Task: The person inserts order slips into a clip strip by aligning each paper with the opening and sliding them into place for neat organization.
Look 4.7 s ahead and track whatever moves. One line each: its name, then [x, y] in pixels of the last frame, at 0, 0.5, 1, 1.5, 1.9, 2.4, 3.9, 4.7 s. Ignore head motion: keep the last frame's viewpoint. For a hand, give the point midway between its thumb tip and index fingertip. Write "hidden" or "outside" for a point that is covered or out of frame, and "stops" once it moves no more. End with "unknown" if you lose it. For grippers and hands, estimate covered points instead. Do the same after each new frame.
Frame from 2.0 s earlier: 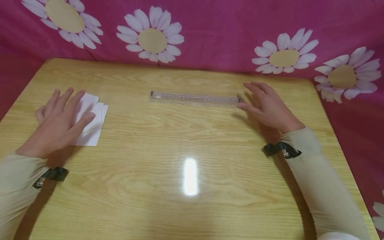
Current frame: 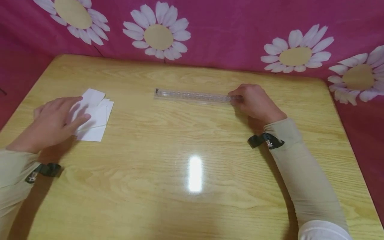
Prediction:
white paper order slip: [89, 116] [89, 118] [88, 119] [88, 118] [88, 119] [87, 120] [92, 116] [112, 110]
left hand: [93, 108] [94, 113] [92, 116] [91, 116] [93, 115] [93, 117] [98, 111] [113, 108]

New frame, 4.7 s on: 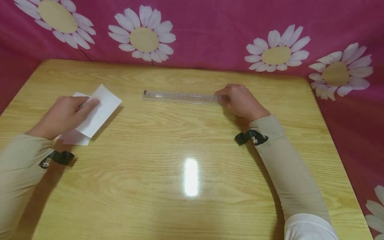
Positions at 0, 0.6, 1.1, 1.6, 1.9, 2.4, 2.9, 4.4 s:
white paper order slip: [98, 111] [112, 110] [122, 106] [124, 107] [127, 109] [128, 107] [128, 108] [126, 105]
left hand: [100, 110] [116, 106] [125, 103] [125, 104] [130, 105] [128, 107] [129, 108] [128, 105]

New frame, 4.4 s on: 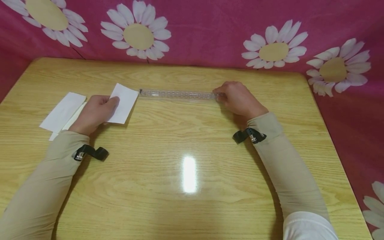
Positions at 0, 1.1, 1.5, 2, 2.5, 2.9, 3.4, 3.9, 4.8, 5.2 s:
white paper order slip: [121, 104] [126, 106] [129, 106] [132, 106] [136, 106] [138, 107] [142, 108] [146, 107] [151, 107] [152, 108]
left hand: [123, 104] [129, 106] [136, 107] [139, 107] [141, 109] [142, 108] [145, 111] [149, 111] [155, 110] [157, 110]

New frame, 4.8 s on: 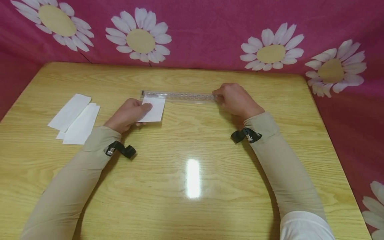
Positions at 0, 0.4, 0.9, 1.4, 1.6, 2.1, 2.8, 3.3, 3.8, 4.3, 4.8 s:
white paper order slip: [152, 108] [153, 108] [155, 108] [157, 108] [159, 109] [162, 109] [165, 109] [168, 109] [171, 109] [175, 109] [176, 109]
left hand: [156, 111] [158, 111] [161, 111] [165, 111] [166, 111] [169, 111] [171, 112] [173, 112] [176, 113] [179, 113] [179, 113]

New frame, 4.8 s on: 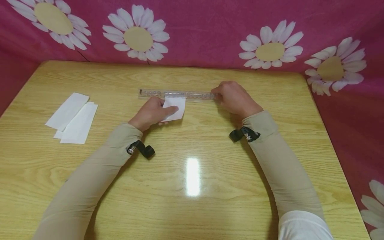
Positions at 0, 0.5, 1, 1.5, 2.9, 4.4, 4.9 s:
white paper order slip: [174, 107] [174, 108] [173, 110] [173, 109] [182, 109] [188, 109] [191, 109]
left hand: [178, 112] [177, 112] [178, 113] [180, 113] [187, 112] [193, 112] unknown

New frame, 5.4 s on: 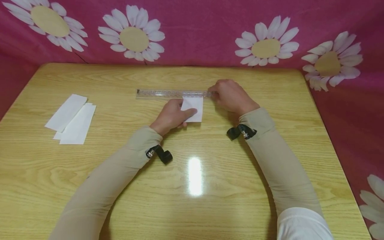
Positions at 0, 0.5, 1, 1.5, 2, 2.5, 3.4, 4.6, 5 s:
white paper order slip: [192, 108] [193, 108] [195, 109] [197, 109] [201, 108] [203, 108] [209, 109] [214, 109] [216, 109]
left hand: [196, 111] [197, 111] [199, 111] [200, 111] [204, 110] [207, 110] [212, 111] [217, 111] [218, 111]

